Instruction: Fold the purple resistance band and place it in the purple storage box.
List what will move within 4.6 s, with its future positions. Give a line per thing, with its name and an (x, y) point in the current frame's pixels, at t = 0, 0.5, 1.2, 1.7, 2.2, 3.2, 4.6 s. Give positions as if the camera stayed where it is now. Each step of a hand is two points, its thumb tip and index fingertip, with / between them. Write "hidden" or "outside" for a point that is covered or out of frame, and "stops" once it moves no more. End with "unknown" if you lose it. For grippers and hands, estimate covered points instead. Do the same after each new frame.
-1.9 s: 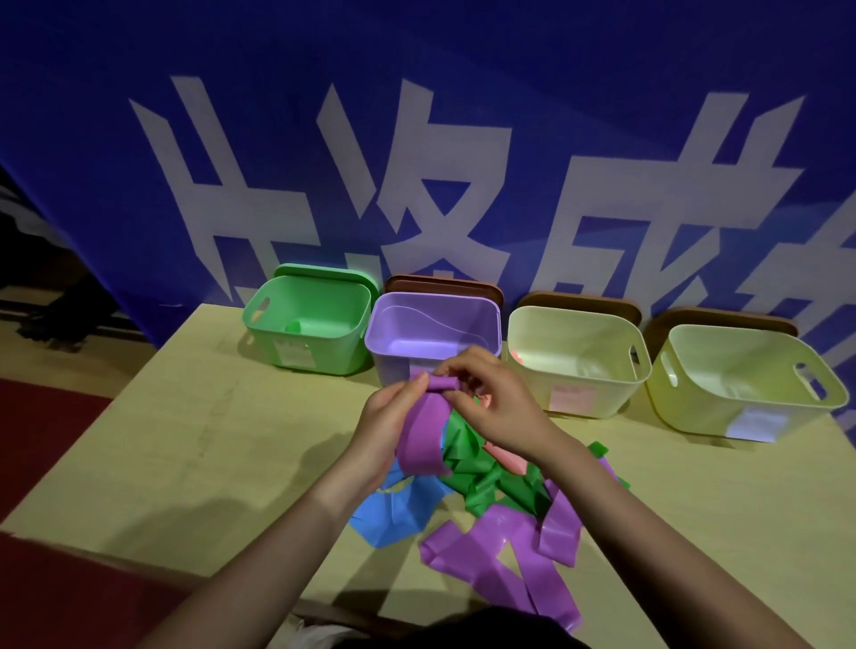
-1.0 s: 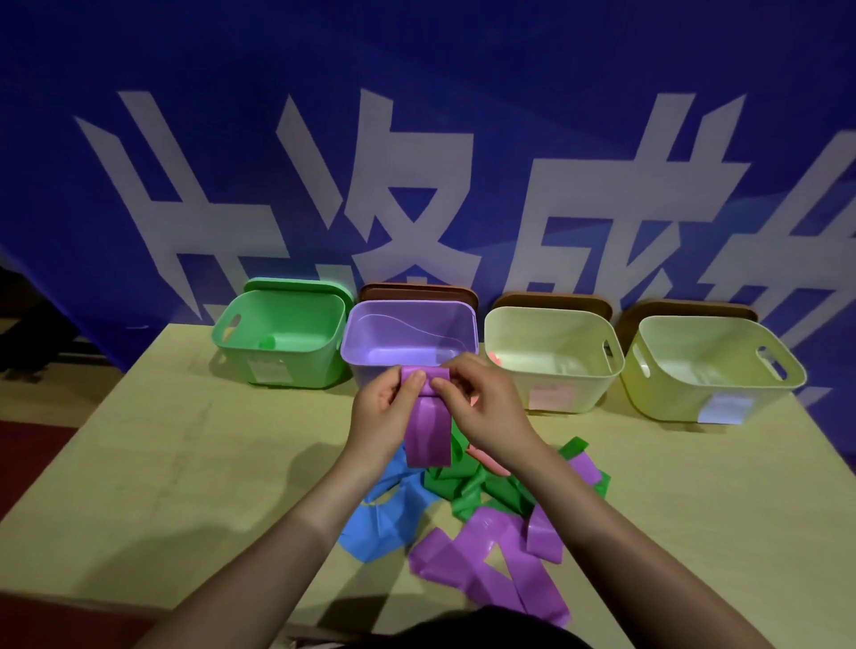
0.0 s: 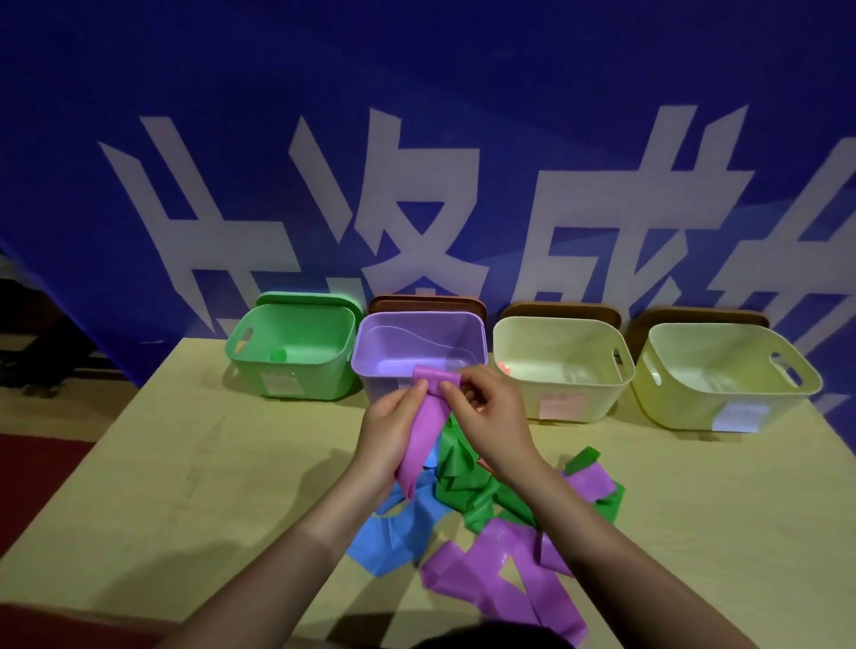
purple resistance band: (427, 422) (424, 419) (445, 421) (449, 424) (445, 423) (425, 440) (459, 417)
left hand: (425, 383)/(439, 390) (412, 370)/(437, 390) (440, 388)/(455, 386) (441, 383)/(452, 383) (442, 389)/(454, 388) (422, 406)/(428, 429) (451, 406)/(460, 422)
right hand: (445, 381)/(452, 394) (446, 381)/(453, 388) (457, 375)/(464, 407) (454, 380)/(460, 396) (454, 396)/(449, 403) (434, 409)/(448, 428) (464, 406)/(461, 411)

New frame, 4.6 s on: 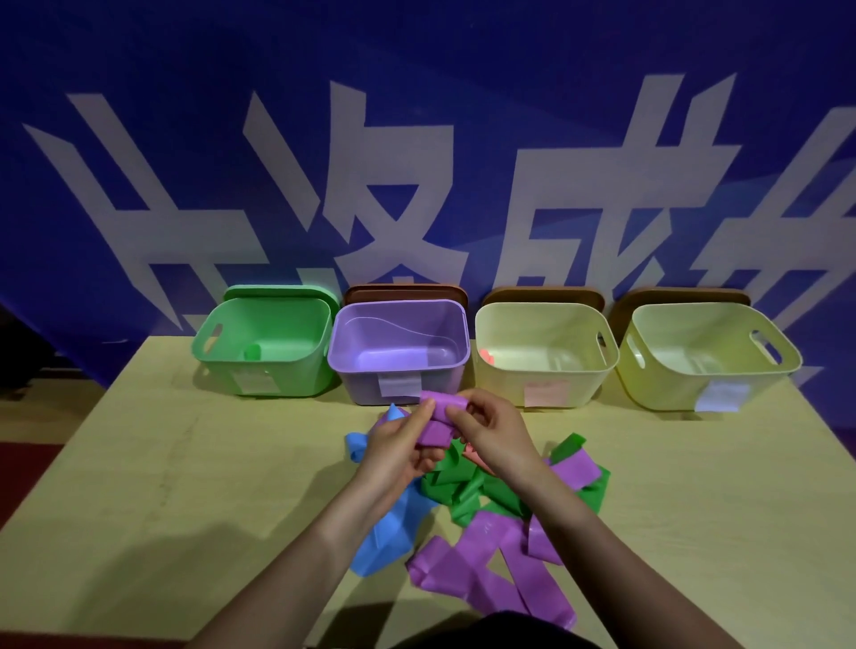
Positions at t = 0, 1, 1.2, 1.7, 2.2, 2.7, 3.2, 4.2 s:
purple resistance band: (440, 416) (424, 396) (409, 393) (354, 377) (313, 364) (330, 314) (357, 348) (361, 359)
left hand: (432, 404)/(442, 421) (413, 394)/(431, 396) (399, 393)/(418, 395) (347, 388)/(356, 380) (313, 370)/(313, 362) (329, 326)/(327, 317) stops
right hand: (445, 405)/(442, 409) (436, 399)/(434, 418) (426, 397)/(424, 419) (363, 376)/(351, 392) (328, 357)/(321, 383) (343, 324)/(337, 324) (366, 351)/(366, 350) (369, 353)/(372, 369)

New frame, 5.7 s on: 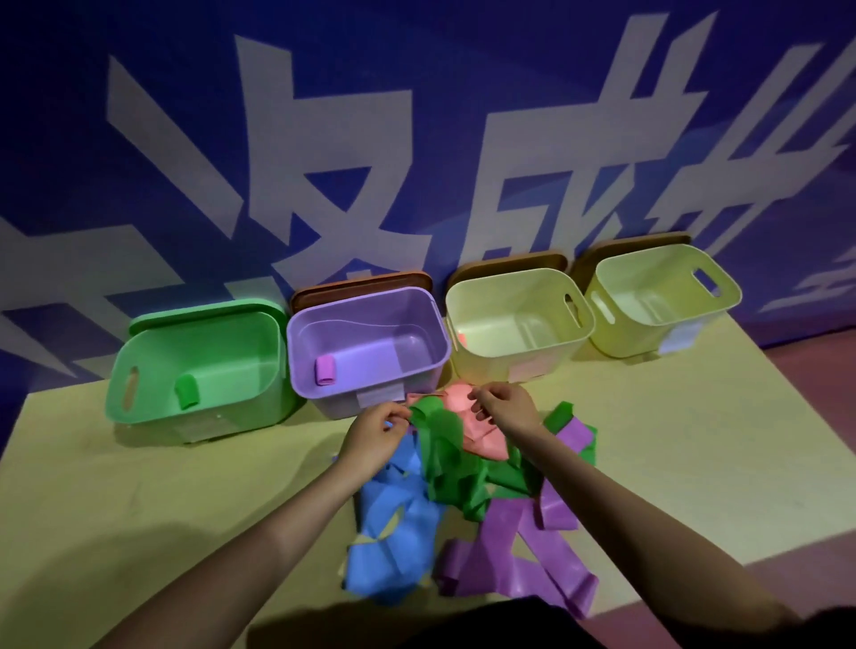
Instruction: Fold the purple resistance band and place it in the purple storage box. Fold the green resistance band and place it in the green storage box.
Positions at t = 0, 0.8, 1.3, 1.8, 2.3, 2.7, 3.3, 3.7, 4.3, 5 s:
green resistance band: (564, 419) (551, 419) (557, 417) (529, 359) (446, 341) (406, 407) (338, 443) (320, 434) (371, 405) (515, 371)
purple resistance band: (560, 488) (560, 488) (560, 488) (557, 449) (551, 467) stops
left hand: (400, 423)/(409, 419) (529, 423)/(533, 429) (554, 411)/(557, 412) (513, 322)/(523, 325) (433, 287)/(451, 282) (385, 369)/(397, 343) (300, 405)/(312, 425) (279, 364)/(293, 371) (349, 346)/(356, 351) (495, 309)/(507, 305)
right hand: (478, 393)/(469, 403) (563, 422)/(561, 435) (585, 428)/(572, 423) (579, 428)/(565, 426) (516, 388)/(507, 395) (428, 343)/(415, 349) (342, 380)/(331, 395) (319, 435)/(305, 428) (377, 387)/(371, 398) (540, 332)/(533, 355)

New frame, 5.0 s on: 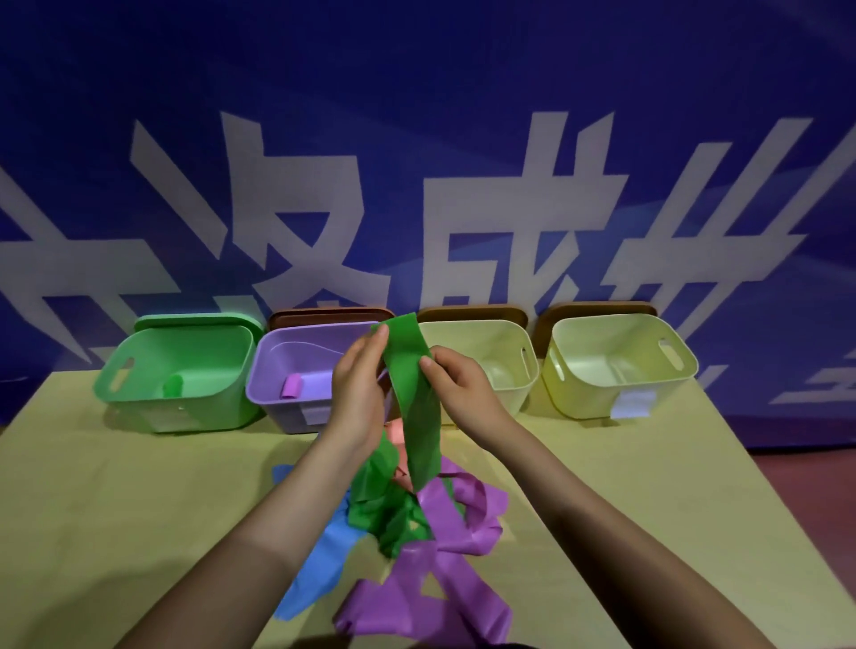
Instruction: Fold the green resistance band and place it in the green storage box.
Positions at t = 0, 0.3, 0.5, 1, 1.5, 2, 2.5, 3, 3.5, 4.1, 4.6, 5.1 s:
green resistance band: (416, 396) (455, 402) (474, 415) (407, 403) (378, 426) (378, 470) (383, 467) (417, 494) (420, 486) (437, 428) (457, 455) (453, 466)
left hand: (384, 331)/(400, 330) (440, 357)/(467, 351) (422, 351)/(450, 341) (328, 344)/(348, 334) (258, 378)/(284, 365) (268, 424)/(289, 420) (356, 417)/(401, 420) (388, 419)/(426, 419) (399, 409)/(424, 408) (424, 383)/(442, 389) (421, 389)/(450, 390) (440, 410)/(453, 417)
right hand: (418, 354)/(423, 380) (458, 375)/(447, 389) (458, 408)/(456, 401) (454, 443)/(451, 447) (467, 453)/(471, 463) (459, 485)/(465, 495) (422, 417)/(410, 427) (411, 428)/(415, 427) (421, 409)/(423, 411) (443, 371)/(453, 386) (468, 395)/(452, 389) (448, 414)/(445, 411)

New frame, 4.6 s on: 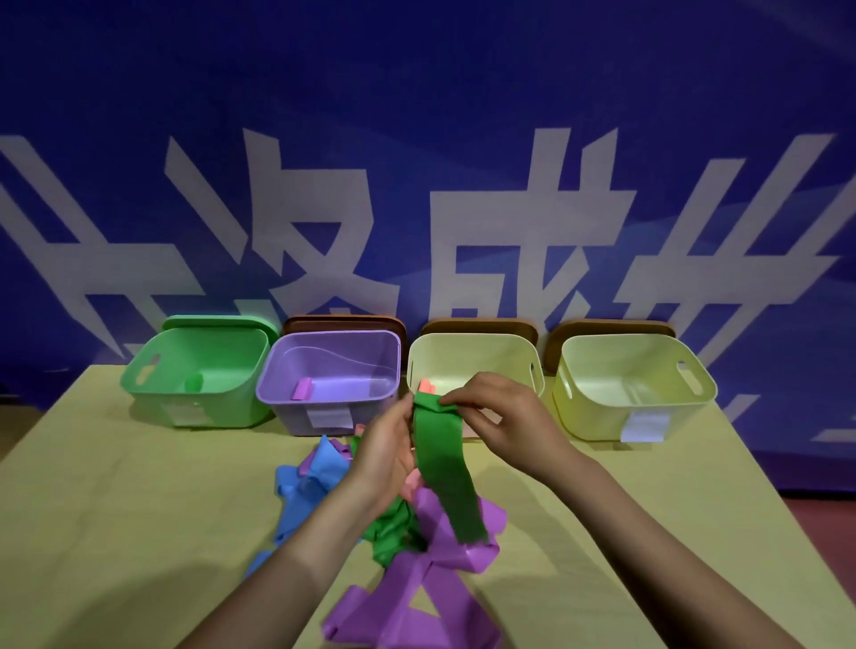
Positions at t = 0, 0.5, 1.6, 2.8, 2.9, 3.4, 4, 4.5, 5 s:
green resistance band: (443, 462) (437, 473) (414, 477) (410, 496) (412, 490) (416, 486) (411, 494) (326, 468) (181, 453)
left hand: (411, 395)/(441, 397) (428, 416)/(440, 423) (393, 421)/(417, 414) (398, 442)/(408, 437) (401, 435)/(412, 433) (400, 432)/(417, 429) (391, 435)/(410, 427) (322, 410)/(335, 421) (202, 424)/(201, 416)
right hand: (455, 402)/(441, 396) (437, 420)/(433, 418) (424, 419)/(408, 407) (411, 447)/(414, 458) (414, 436)/(415, 444) (419, 424)/(411, 414) (405, 432)/(399, 415) (331, 417)/(331, 419) (205, 396)/(198, 403)

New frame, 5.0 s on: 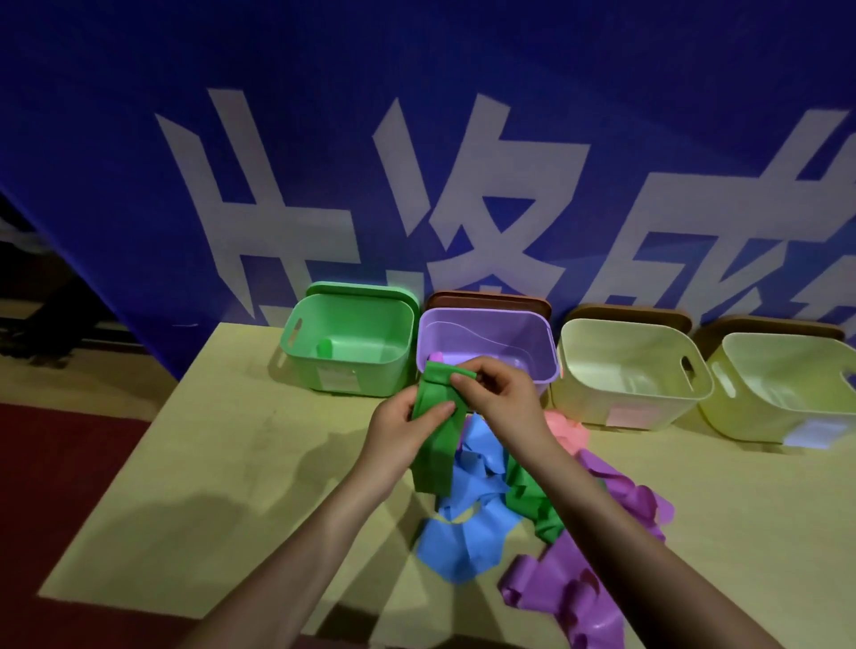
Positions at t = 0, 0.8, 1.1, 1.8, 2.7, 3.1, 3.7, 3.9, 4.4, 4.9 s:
green resistance band: (436, 428) (367, 437) (356, 429) (382, 384) (350, 422) (372, 418) (383, 405) (376, 423) (366, 428) (369, 421)
left hand: (449, 402)/(454, 394) (367, 386)/(383, 394) (357, 381)/(374, 384) (383, 345)/(399, 352) (355, 362)/(374, 360) (372, 374)/(385, 384) (376, 362)/(382, 385) (381, 367)/(389, 389) (378, 353)/(392, 367) (376, 351)/(393, 358)
right hand: (451, 375)/(449, 381) (394, 396)/(382, 380) (379, 382)/(372, 359) (396, 340)/(390, 331) (383, 361)/(371, 350) (386, 373)/(377, 378) (390, 363)/(385, 366) (394, 363)/(391, 366) (387, 366)/(386, 358) (403, 351)/(384, 347)

